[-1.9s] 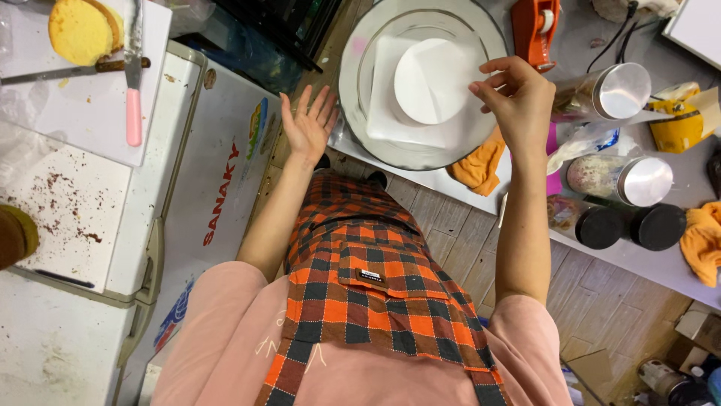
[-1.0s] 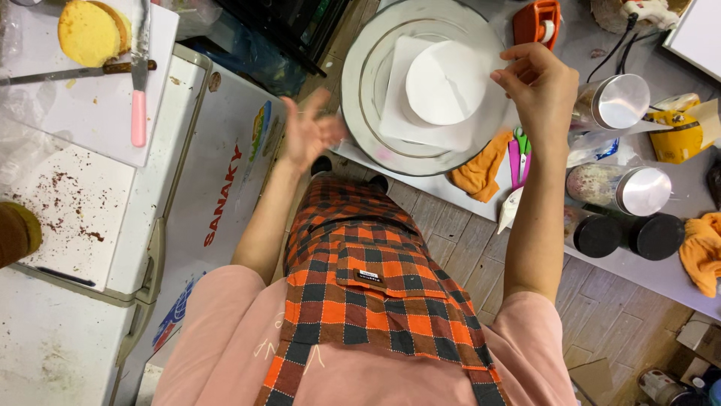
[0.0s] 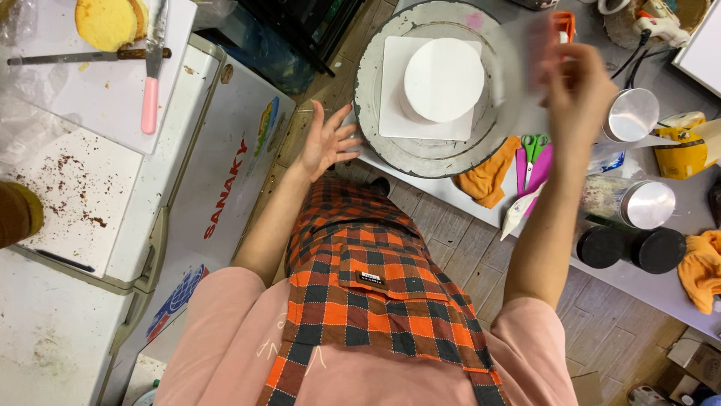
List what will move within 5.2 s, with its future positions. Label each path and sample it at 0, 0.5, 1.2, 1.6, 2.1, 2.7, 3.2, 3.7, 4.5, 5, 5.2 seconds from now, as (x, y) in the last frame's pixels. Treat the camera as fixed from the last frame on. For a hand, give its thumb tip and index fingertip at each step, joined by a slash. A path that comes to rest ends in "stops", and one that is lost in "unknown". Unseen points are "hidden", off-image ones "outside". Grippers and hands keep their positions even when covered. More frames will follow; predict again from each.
white frosted cake on square board: (444, 80) (438, 82) (441, 85) (455, 80) (457, 60) (454, 77) (461, 62) (453, 79) (449, 76) (469, 74) (468, 70)
clear plastic scraper sheet: (524, 73) (432, 89) (499, 96) (497, 112) (482, 108) (472, 127) (472, 115) (463, 130) (463, 126) (477, 127) (480, 120)
left hand: (314, 108)/(345, 106) (316, 110)/(344, 107) (352, 143)/(379, 158) (317, 104)/(352, 110) (332, 119)/(370, 125) (312, 105)/(356, 101) (305, 107)/(345, 97) (326, 111)/(370, 108) (336, 116)/(375, 122) (339, 119)/(380, 123) (301, 105)/(347, 94)
right hand: (548, 62)/(556, 48) (449, 78)/(454, 66) (506, 123)/(513, 110) (493, 137)/(494, 128) (474, 138)/(479, 127) (462, 155)/(466, 144) (460, 147)/(467, 133) (450, 163)/(457, 152) (451, 158)/(457, 149) (462, 156)/(469, 148) (464, 149)/(471, 138)

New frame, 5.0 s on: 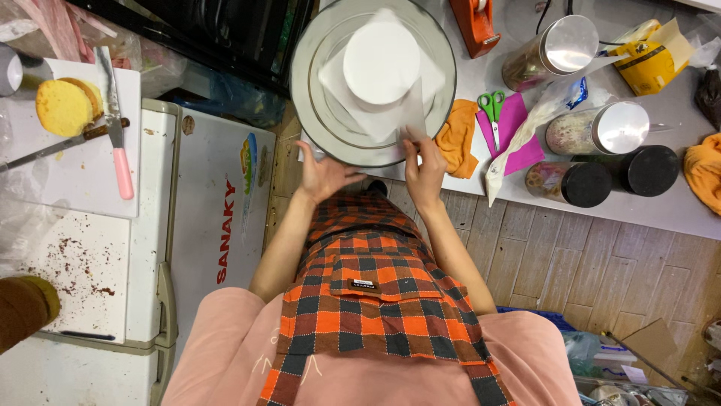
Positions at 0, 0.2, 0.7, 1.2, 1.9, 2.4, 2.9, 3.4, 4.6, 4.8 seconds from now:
round metal cake turntable: (373, 80) (378, 82) (377, 78) (378, 77) (372, 72) (399, 80) stops
white frosted cake on square board: (381, 64) (375, 61) (378, 75) (378, 57) (371, 66) (403, 77) stops
clear plastic scraper sheet: (412, 109) (411, 102) (416, 114) (413, 98) (700, 60) outside outside (449, 260) (375, 222) (411, 190)
beige paper tissue: (674, 42) (674, 42) (674, 42) (674, 42) (683, 41) (689, 41) outside (443, 210) (362, 191) (380, 208)
left hand: (291, 139)/(337, 132) (252, 137)/(298, 115) (252, 135)/(301, 111) (256, 138)/(304, 115) (276, 138)/(319, 127) (259, 149)/(297, 135) (232, 133)/(250, 112) (405, 219)/(416, 197) (345, 214)/(350, 205) (365, 226)/(370, 219)
right hand: (407, 140)/(411, 131) (406, 134)/(409, 121) (411, 146)/(414, 135) (407, 128)/(411, 124) outside outside/(720, 12) outside (484, 263)/(469, 243) (391, 209)/(380, 216) (421, 196)/(408, 208)

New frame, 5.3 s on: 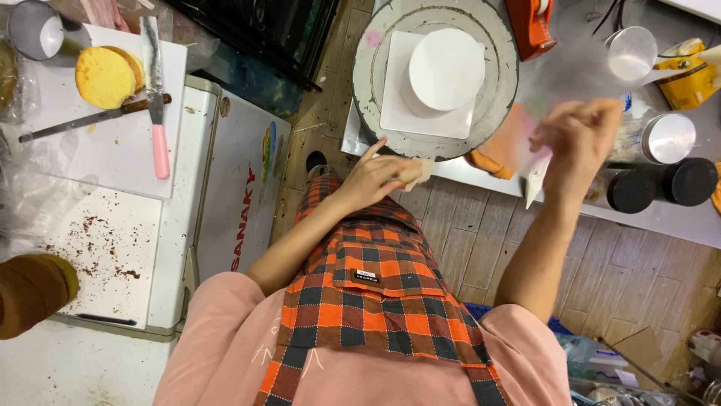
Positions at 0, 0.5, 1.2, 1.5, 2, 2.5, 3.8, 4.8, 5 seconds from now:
round metal cake turntable: (436, 78) (438, 74) (437, 69) (439, 70) (439, 66) (438, 66) (429, 65) stops
white frosted cake on square board: (446, 70) (445, 62) (443, 55) (447, 55) (446, 51) (452, 48) (442, 45) stops
clear plastic scraper sheet: (569, 85) (486, 98) (443, 79) (454, 73) (589, 32) (477, 81) (463, 127) (406, 154) (412, 145)
beige paper tissue: (416, 173) (392, 166) (388, 157) (388, 157) (381, 144) (406, 173) (382, 120) (388, 122) (392, 128)
left hand: (404, 183)/(412, 171) (390, 162)/(386, 159) (385, 154)/(378, 151) (385, 153)/(377, 150) (379, 140)/(372, 141) (402, 168)/(394, 163) (381, 121)/(376, 119) (385, 134)/(386, 127) (393, 138)/(394, 132)
right hand: (570, 118)/(579, 116) (505, 71)/(507, 70) (450, 55)/(455, 45) (467, 56)/(471, 48) (618, 30)/(615, 33) (488, 56)/(496, 27) (487, 112)/(493, 95) (423, 131)/(417, 142) (432, 126)/(426, 138)

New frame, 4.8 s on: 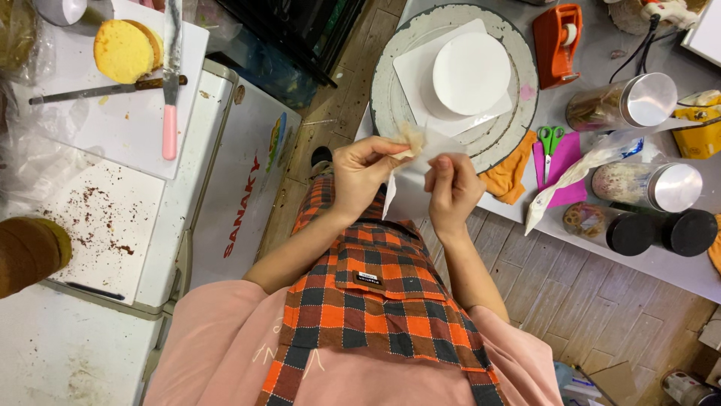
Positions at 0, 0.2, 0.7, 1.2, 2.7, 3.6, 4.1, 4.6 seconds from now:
white frosted cake on square board: (471, 74) (471, 74) (471, 74) (479, 71) (491, 76) (488, 80) (491, 81) (481, 85)
clear plastic scraper sheet: (422, 175) (429, 167) (539, 129) (502, 107) (546, 89) (523, 99) (486, 121) (558, 112)
beige paper tissue: (408, 141) (411, 147) (434, 200) (395, 163) (413, 185) (397, 180) (396, 172) (383, 159)
left hand: (403, 153)/(405, 146) (411, 158)/(413, 152) (419, 208)/(424, 204) (380, 157)/(401, 133) (395, 180)/(431, 156) (381, 177)/(410, 150) (376, 173)/(407, 145) (379, 161)/(383, 145)
right hand: (443, 155)/(435, 165) (453, 151)/(444, 161) (583, 137)/(554, 141) (522, 101)/(530, 77) (579, 79)/(588, 73) (549, 87)/(555, 74) (504, 109)/(509, 96) (582, 100)/(588, 95)

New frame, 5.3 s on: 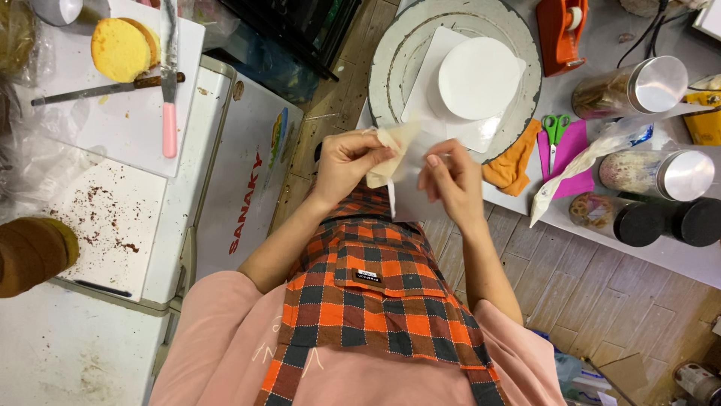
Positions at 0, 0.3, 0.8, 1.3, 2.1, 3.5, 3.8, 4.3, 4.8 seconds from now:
white frosted cake on square board: (478, 79) (478, 79) (478, 79) (477, 81) (470, 79) (462, 72) (474, 67) (468, 81) (469, 66)
clear plastic scraper sheet: (419, 180) (411, 178) (431, 160) (574, 123) (471, 95) (474, 92) (492, 85) (494, 90) (509, 80)
beige paper tissue: (389, 152) (386, 150) (406, 182) (384, 176) (387, 185) (408, 180) (360, 90) (350, 117) (370, 156)
left hand: (390, 154)/(392, 146) (384, 148)/(361, 128) (407, 176)/(401, 153) (387, 172)/(403, 137) (391, 187)/(407, 139) (401, 156)/(401, 164) (331, 60)/(361, 71) (324, 93)/(346, 101) (355, 119)/(377, 139)
right hand: (432, 156)/(430, 156) (420, 160)/(415, 169) (453, 156)/(442, 161) (630, 116)/(642, 114) (486, 103)/(492, 93) (489, 104)/(498, 96) (511, 96)/(523, 90) (515, 94)/(526, 86) (530, 74)/(540, 66)

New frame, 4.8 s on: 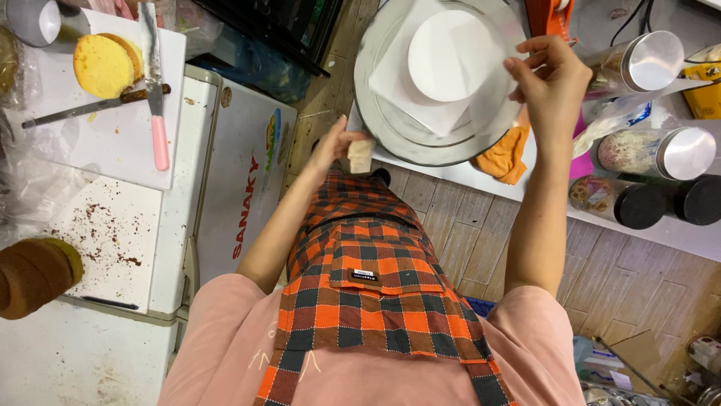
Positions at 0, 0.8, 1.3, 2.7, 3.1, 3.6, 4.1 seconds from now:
clear plastic scraper sheet: (490, 68) (526, 64) (538, 65) (482, 118) (484, 111) (471, 114) (483, 117)
beige paper tissue: (359, 156) (355, 138) (361, 140) (373, 159) (369, 146) (398, 171) (373, 141)
left hand: (341, 120)/(366, 137) (330, 109)/(355, 117) (341, 105)/(362, 118) (332, 111)/(373, 149) (325, 109)/(366, 141) (339, 118)/(375, 158) (319, 107)/(365, 140)
right hand: (510, 59)/(520, 51) (548, 58)/(552, 47) (529, 99)/(538, 85) (459, 144)/(464, 139) (463, 138)/(470, 133) (456, 140)/(463, 134) (463, 146)/(470, 140)

